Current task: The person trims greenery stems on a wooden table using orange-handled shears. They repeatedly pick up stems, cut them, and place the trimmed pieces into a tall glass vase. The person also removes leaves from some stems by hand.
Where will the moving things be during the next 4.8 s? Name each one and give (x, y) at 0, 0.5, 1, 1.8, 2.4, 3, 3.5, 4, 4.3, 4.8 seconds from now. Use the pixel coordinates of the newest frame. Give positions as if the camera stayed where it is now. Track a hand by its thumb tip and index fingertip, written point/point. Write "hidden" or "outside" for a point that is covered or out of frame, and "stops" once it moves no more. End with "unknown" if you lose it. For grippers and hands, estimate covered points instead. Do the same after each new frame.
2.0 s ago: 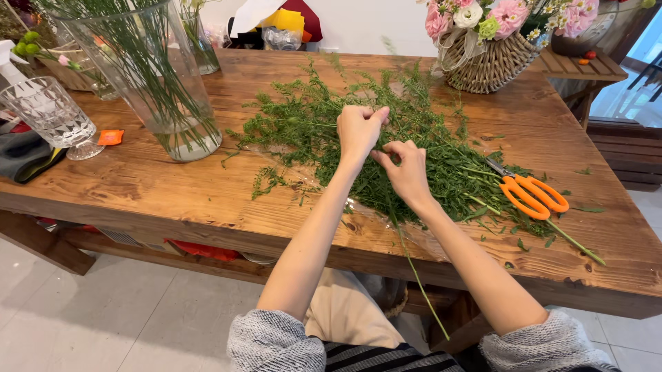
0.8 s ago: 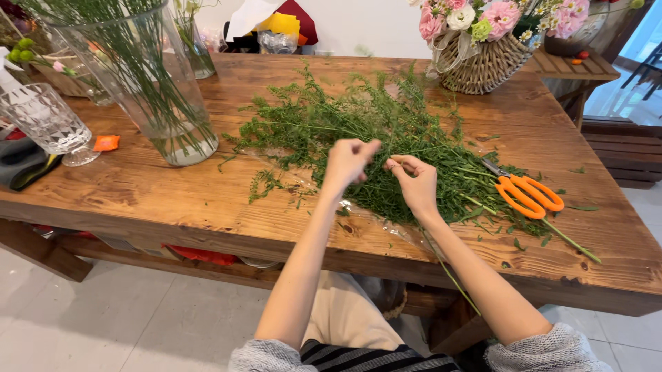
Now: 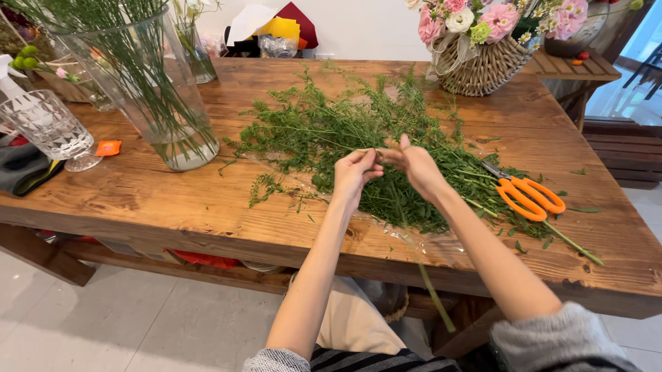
long branching green stem: (393, 191) (387, 189) (380, 189) (397, 176) (442, 172) (439, 171) (437, 177) (442, 182) (443, 175) (442, 174)
left hand: (376, 149)/(378, 152) (371, 119)/(355, 117) (334, 119)/(338, 129) (309, 120)/(306, 113) (362, 79)/(366, 77) (386, 88)/(383, 79) (393, 48)/(398, 66) (389, 81)/(393, 86) (390, 79)/(398, 85) (390, 90)/(389, 80)
right hand: (402, 133)/(384, 141) (357, 134)/(351, 131) (364, 187)/(372, 161) (391, 147)/(398, 124) (442, 164)/(439, 151) (405, 81)/(387, 76) (392, 103)/(384, 102) (396, 105)/(395, 93) (385, 98)/(383, 103) (404, 109)/(397, 110)

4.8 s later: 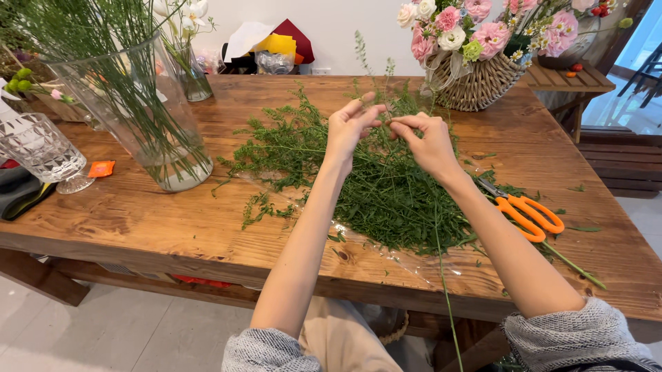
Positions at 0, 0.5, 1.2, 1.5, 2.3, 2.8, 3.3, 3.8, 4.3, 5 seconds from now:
long branching green stem: (431, 186) (430, 185) (426, 189) (426, 183) (427, 198) (439, 198) (421, 179) (390, 176) (396, 191) (397, 197)
orange-handled shears: (522, 212) (522, 212) (522, 212) (522, 212) (522, 212) (522, 212) (522, 212) (522, 212) (522, 212) (507, 197)
left hand: (378, 105)/(378, 95) (390, 98)/(384, 99) (369, 101)/(368, 104) (369, 105)/(367, 110) (387, 115)/(387, 125) (399, 119)/(395, 111) (403, 203)/(414, 196) (308, 118)/(320, 117) (338, 134)/(345, 132) (336, 134)/(344, 130)
right hand: (392, 123)/(386, 124) (380, 98)/(373, 98) (390, 148)/(395, 149) (424, 133)/(422, 122) (392, 164)/(399, 166) (411, 147)/(409, 148) (429, 128)/(427, 132) (431, 130)/(431, 126) (445, 195)/(446, 189) (508, 204)/(509, 178)

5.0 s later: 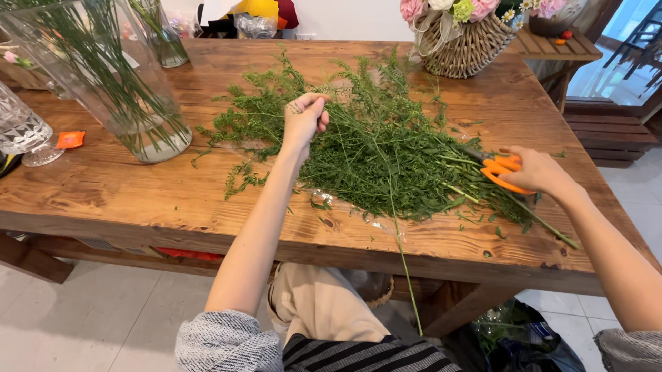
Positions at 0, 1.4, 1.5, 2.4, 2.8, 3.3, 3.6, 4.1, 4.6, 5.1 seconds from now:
long branching green stem: (388, 170) (390, 179) (390, 179) (390, 181) (383, 178) (388, 177) (388, 178) (385, 178) (391, 174) (407, 164)
orange-handled shears: (502, 168) (483, 171) (501, 182) stops
left hand: (323, 103)/(332, 98) (279, 90)/(244, 71) (263, 112)/(236, 88) (400, 61)/(401, 72) (372, 58)/(380, 72) (383, 68)/(389, 71) (361, 69)/(366, 71) (348, 72)/(356, 71) (349, 56)/(357, 60) (325, 64)/(337, 82)
right hand: (500, 176)/(502, 149) (477, 171)/(482, 155) (445, 149)/(445, 146) (393, 82)/(386, 84) (374, 121)/(369, 120) (381, 90)/(376, 91) (372, 112)/(371, 115) (371, 138)/(368, 142) (446, 124)/(455, 128) (392, 119)/(384, 119)

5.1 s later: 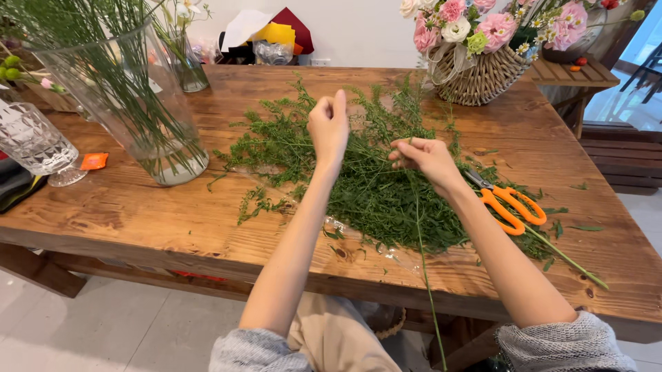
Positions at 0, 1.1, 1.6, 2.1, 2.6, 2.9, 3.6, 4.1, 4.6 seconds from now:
long branching green stem: (415, 186) (411, 196) (402, 189) (419, 185) (474, 154) (424, 179) (414, 185) (412, 191) (411, 186)
left hand: (338, 93)/(348, 109) (368, 103)/(377, 110) (353, 94)/(361, 101) (390, 116)/(389, 131) (271, 31)/(271, 26) (430, 178)/(405, 171) (415, 179)/(411, 175) (402, 169)/(411, 171) (364, 157)/(368, 161)
right hand: (399, 144)/(392, 144) (375, 129)/(370, 138) (425, 187)/(428, 191) (425, 205)/(425, 219) (478, 157)/(464, 165) (429, 191)/(417, 193) (422, 202)/(413, 206) stops

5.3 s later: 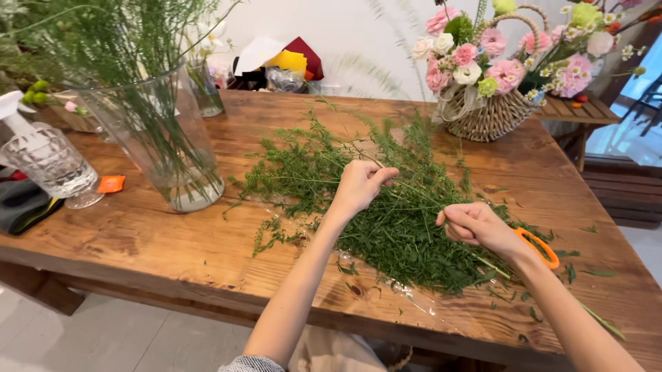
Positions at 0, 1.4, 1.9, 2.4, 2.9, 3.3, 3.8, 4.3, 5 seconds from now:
long branching green stem: (403, 186) (395, 191) (394, 188) (399, 167) (373, 166) (301, 137) (279, 152) (244, 166) (168, 199)
left hand: (396, 167)/(389, 181) (367, 132)/(363, 121) (337, 129)/(341, 120) (408, 165)/(406, 159) (365, 145)/(369, 144) (270, 84)/(279, 85) (223, 143)/(228, 146) (180, 161)/(187, 165) (105, 208)/(115, 212)
right hand: (445, 207)/(450, 235) (437, 210)/(460, 236) (457, 193)/(477, 220) (419, 172)/(408, 179) (416, 208)/(418, 224) (490, 191)/(485, 180) (415, 117)/(417, 85) (347, 95)/(356, 100) (254, 120)/(254, 116)

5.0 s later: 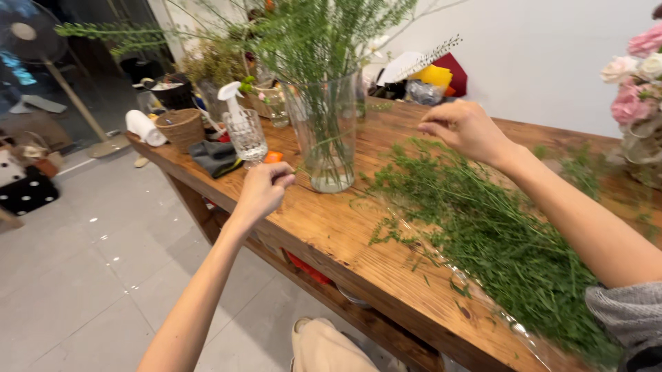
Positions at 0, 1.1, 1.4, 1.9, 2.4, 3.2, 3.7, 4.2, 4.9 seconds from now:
long branching green stem: (331, 181) (140, 64) outside (315, 64) (320, 57) hidden hidden hidden hidden
pile of green trimmings on clear plastic sheet: (496, 232) (496, 232) (496, 232) (496, 232) (496, 232) (496, 232) (496, 232) (534, 226) (539, 228)
small leafy sprig: (386, 229) (386, 229) (386, 229) (386, 229) (386, 229) (386, 229) (404, 226) (421, 223) (459, 211)
left hand: (292, 177)/(296, 181) (123, 67)/(141, 70) outside (324, 71)/(322, 76) (300, 67)/(314, 63) (286, 124)/(268, 111) (430, 218)/(405, 209) (405, 220)/(396, 212) (455, 214)/(459, 206)
right hand: (417, 130)/(418, 127) (268, 50)/(267, 54) outside/(310, 4) outside/(314, 4) (319, 46)/(298, 27) (536, 167)/(525, 163) (556, 359)/(557, 300) (541, 292)/(543, 284) (541, 293)/(547, 284)

